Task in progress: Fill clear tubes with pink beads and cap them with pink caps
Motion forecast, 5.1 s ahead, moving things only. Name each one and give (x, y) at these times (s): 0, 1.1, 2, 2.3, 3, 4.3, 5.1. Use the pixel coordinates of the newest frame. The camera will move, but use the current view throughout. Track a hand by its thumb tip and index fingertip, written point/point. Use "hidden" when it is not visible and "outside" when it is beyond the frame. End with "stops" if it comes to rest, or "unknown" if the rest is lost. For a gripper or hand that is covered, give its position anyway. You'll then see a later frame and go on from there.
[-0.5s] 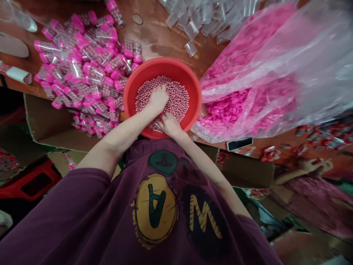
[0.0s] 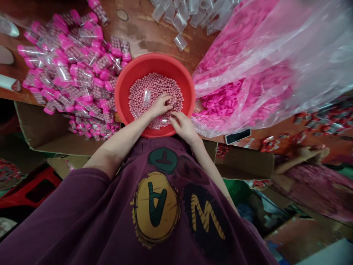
clear plastic tube: (167, 102) (165, 111) (163, 113) (164, 110) (160, 109) (174, 112) (173, 113)
left hand: (170, 107)/(175, 100) (167, 91)/(169, 112) (161, 94)/(164, 113) (163, 95)/(169, 109) (161, 98)/(166, 105) (180, 110)/(179, 111) (178, 106)/(176, 111)
right hand: (169, 118)/(167, 114) (170, 116)/(171, 111) (166, 115)/(167, 113) (167, 111)/(167, 107) (199, 113)/(198, 111) (185, 111)/(180, 100) (185, 112)/(181, 102)

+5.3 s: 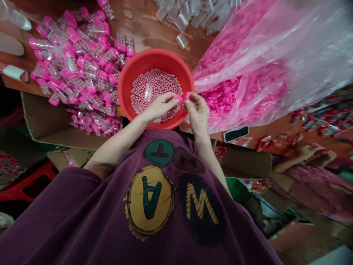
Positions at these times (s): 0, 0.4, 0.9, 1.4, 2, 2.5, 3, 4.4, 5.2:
clear plastic tube: hidden hidden hidden hidden (150, 97) (159, 97) hidden hidden (165, 92)
right hand: (187, 101)/(186, 91) (167, 110)/(177, 93) (169, 108)/(174, 95) (169, 112)/(172, 98) (155, 94)/(147, 89) (156, 105)/(158, 110) (164, 112)/(163, 108) (196, 104)/(192, 102) (173, 90)/(172, 87)

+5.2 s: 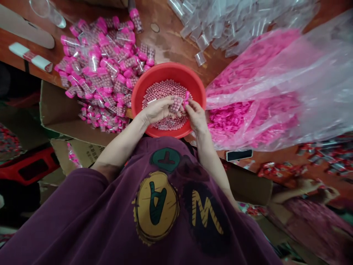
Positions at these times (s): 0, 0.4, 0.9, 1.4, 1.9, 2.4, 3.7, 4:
clear plastic tube: (176, 105) (177, 111) (172, 115) (174, 114) (173, 115) (176, 112) (183, 110) (185, 118)
pink plastic cap: (186, 98) (184, 100) (183, 100) (180, 103) (179, 105) (183, 102) (188, 103) (192, 114)
left hand: (177, 104)/(184, 99) (180, 105)/(181, 109) (175, 109)/(178, 111) (177, 109)/(179, 109) (177, 110)/(177, 111) (176, 110)/(179, 111) (189, 105)/(189, 108) (193, 116)/(191, 118)
right hand: (184, 103)/(183, 99) (186, 103)/(186, 103) (184, 106)/(186, 98) (183, 110)/(181, 104) (183, 109)/(182, 105) (187, 110)/(183, 107) (188, 110)/(185, 100) (200, 97)/(187, 97)

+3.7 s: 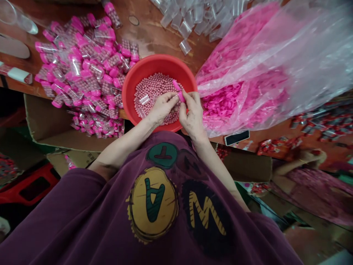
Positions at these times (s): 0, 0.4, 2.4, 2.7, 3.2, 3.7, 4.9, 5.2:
clear plastic tube: (175, 102) (179, 109) (171, 108) (184, 119) (195, 126) (189, 129) hidden hidden
pink plastic cap: (180, 93) (185, 104) (168, 100) (186, 112) (198, 120) (192, 122) hidden hidden
left hand: (180, 96)/(181, 99) (186, 105)/(185, 108) (163, 102)/(158, 95) (187, 118)/(185, 123) (198, 123)/(201, 128) (187, 123)/(194, 125) unknown
right hand: (181, 100)/(176, 91) (190, 85)/(178, 88) (163, 113)/(170, 102) (178, 124)/(184, 108) (189, 127)/(194, 113) (180, 135)/(191, 112) (155, 102)/(154, 94) (157, 104)/(156, 99)

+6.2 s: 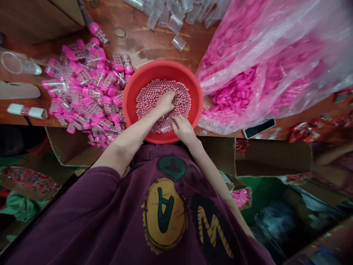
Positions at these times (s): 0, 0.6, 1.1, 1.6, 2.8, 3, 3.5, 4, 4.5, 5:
clear plastic tube: (165, 114) (172, 109) (161, 122) (164, 117) (178, 119) (185, 117) (182, 122) (180, 126) (184, 141) (182, 131)
pink plastic cap: hidden hidden hidden hidden hidden (207, 99) (186, 106) (184, 111) (191, 127) (188, 118)
left hand: (171, 105)/(176, 99) (171, 110)/(175, 110) (165, 110)/(165, 118) (162, 99)/(172, 114) (177, 106)/(184, 110) (183, 110)/(189, 111) (185, 113)/(187, 116) (190, 111)/(187, 119) (196, 130)/(188, 135) (185, 116)/(187, 125)
right hand: (171, 121)/(169, 119) (180, 110)/(173, 96) (167, 120)/(166, 114) (169, 117)/(169, 113) (210, 107)/(214, 109) (201, 108)/(205, 106) (190, 113)/(190, 109) (188, 118)/(181, 113) (196, 109)/(182, 108) (173, 132)/(182, 111)

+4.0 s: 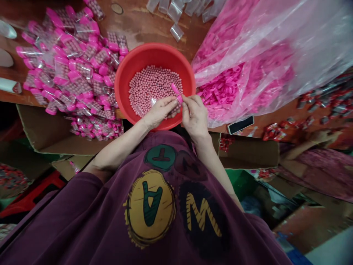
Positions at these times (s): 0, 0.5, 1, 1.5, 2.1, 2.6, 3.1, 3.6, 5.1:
clear plastic tube: (175, 106) (177, 115) (176, 112) (176, 111) (166, 117) (76, 68) hidden hidden hidden
pink plastic cap: (178, 95) (184, 110) (182, 104) (179, 104) (168, 110) (75, 59) hidden hidden hidden
clear plastic tube: (154, 102) (154, 102) (154, 102) (154, 102) (154, 102) (153, 100) hidden hidden (154, 94)
left hand: (184, 95)/(181, 104) (189, 111)/(181, 118) (179, 102)/(181, 110) (177, 109)/(179, 112) (166, 113)/(173, 112) (85, 68)/(66, 56) (132, 96)/(136, 92) (137, 96)/(141, 92) (152, 93)/(154, 88)
right hand: (182, 102)/(176, 98) (191, 91)/(177, 93) (166, 117)/(177, 97) (167, 116)/(176, 99) (161, 118)/(167, 110) (153, 104)/(155, 97) (157, 89)/(154, 88) (163, 94)/(159, 86) (153, 98)/(155, 90)

